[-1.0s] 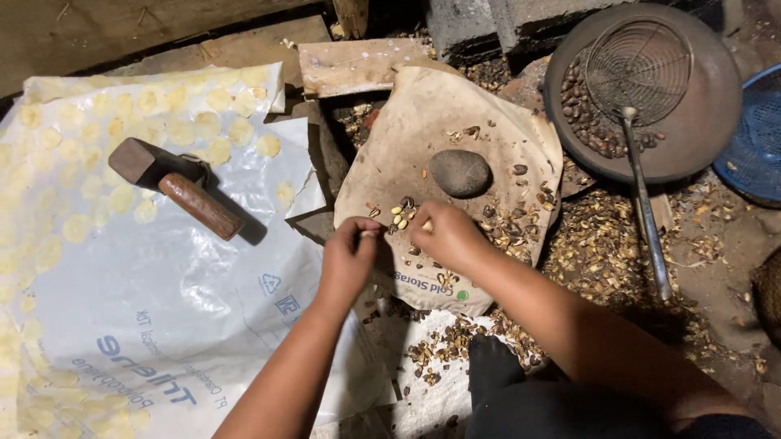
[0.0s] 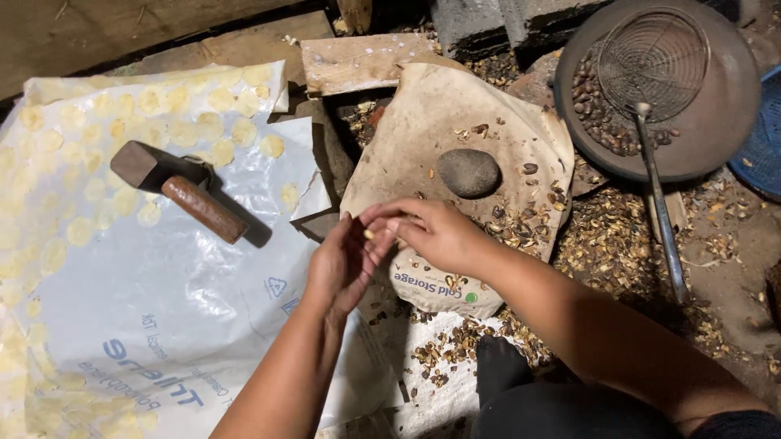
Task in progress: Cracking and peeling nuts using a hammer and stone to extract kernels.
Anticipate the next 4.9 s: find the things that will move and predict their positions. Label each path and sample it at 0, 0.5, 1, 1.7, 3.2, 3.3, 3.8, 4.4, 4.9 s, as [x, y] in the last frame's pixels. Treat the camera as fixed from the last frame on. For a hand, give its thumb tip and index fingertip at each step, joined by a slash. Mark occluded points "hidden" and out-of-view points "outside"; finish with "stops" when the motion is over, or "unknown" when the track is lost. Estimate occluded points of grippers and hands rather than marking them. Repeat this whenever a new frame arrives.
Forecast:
hammer with square metal head and wooden handle: [173, 185] [173, 185] [173, 185] [173, 185] [39, 194] [100, 230] [115, 217] outside [29, 207]
handful of pale yellow nut kernels: [369, 237] [371, 243] [374, 246] [292, 205] hidden hidden hidden hidden hidden
left hand: [349, 213]/[378, 205] [350, 222]/[372, 208] [356, 223]/[374, 214] [276, 178]/[284, 159] [121, 234]/[119, 236] [93, 250]/[96, 254] [80, 275]/[79, 269] [109, 259]/[102, 253] [89, 283]/[74, 274]
right hand: [406, 221]/[392, 210] [429, 228]/[419, 221] [418, 209]/[421, 203] [455, 271]/[438, 261] [43, 231]/[81, 245] [114, 245]/[142, 236] [116, 236]/[147, 212] outside/[0, 235] [55, 245]/[86, 223]

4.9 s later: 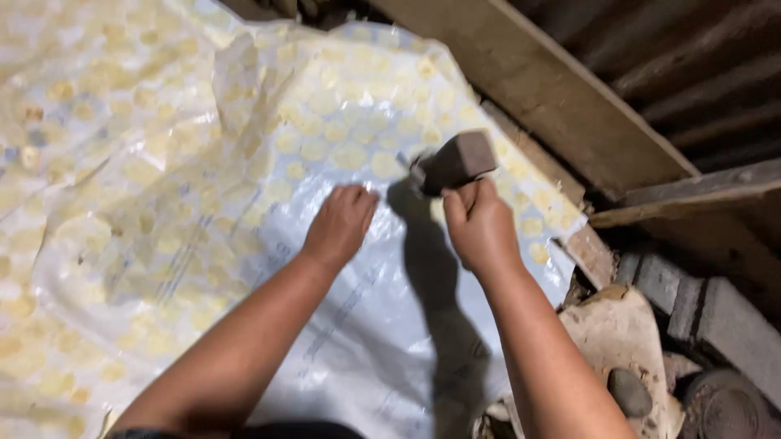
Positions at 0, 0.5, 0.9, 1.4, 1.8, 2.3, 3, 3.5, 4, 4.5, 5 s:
hammer with square metal head and wooden handle: [459, 174] [430, 196] [429, 211] [414, 195] [410, 189] [461, 169] [400, 181] [373, 192] [371, 178] [337, 185] [338, 181]
left hand: [371, 217]/[374, 204] [364, 207]/[362, 198] [362, 203]/[361, 201] [361, 200]/[361, 193] [348, 211]/[353, 199] [361, 197]/[362, 195] [342, 197]/[351, 176] [319, 209]/[311, 183] [319, 204]/[326, 189] [294, 209]/[288, 195] [281, 210]/[283, 199]
right hand: [442, 206]/[461, 211] [425, 214]/[446, 217] [423, 223]/[443, 225] [405, 215]/[423, 222] [407, 202]/[427, 206] [436, 191]/[439, 209] [394, 200]/[417, 203] [370, 207]/[393, 205] [363, 201]/[386, 203] [337, 208]/[360, 204] [336, 204]/[359, 200]

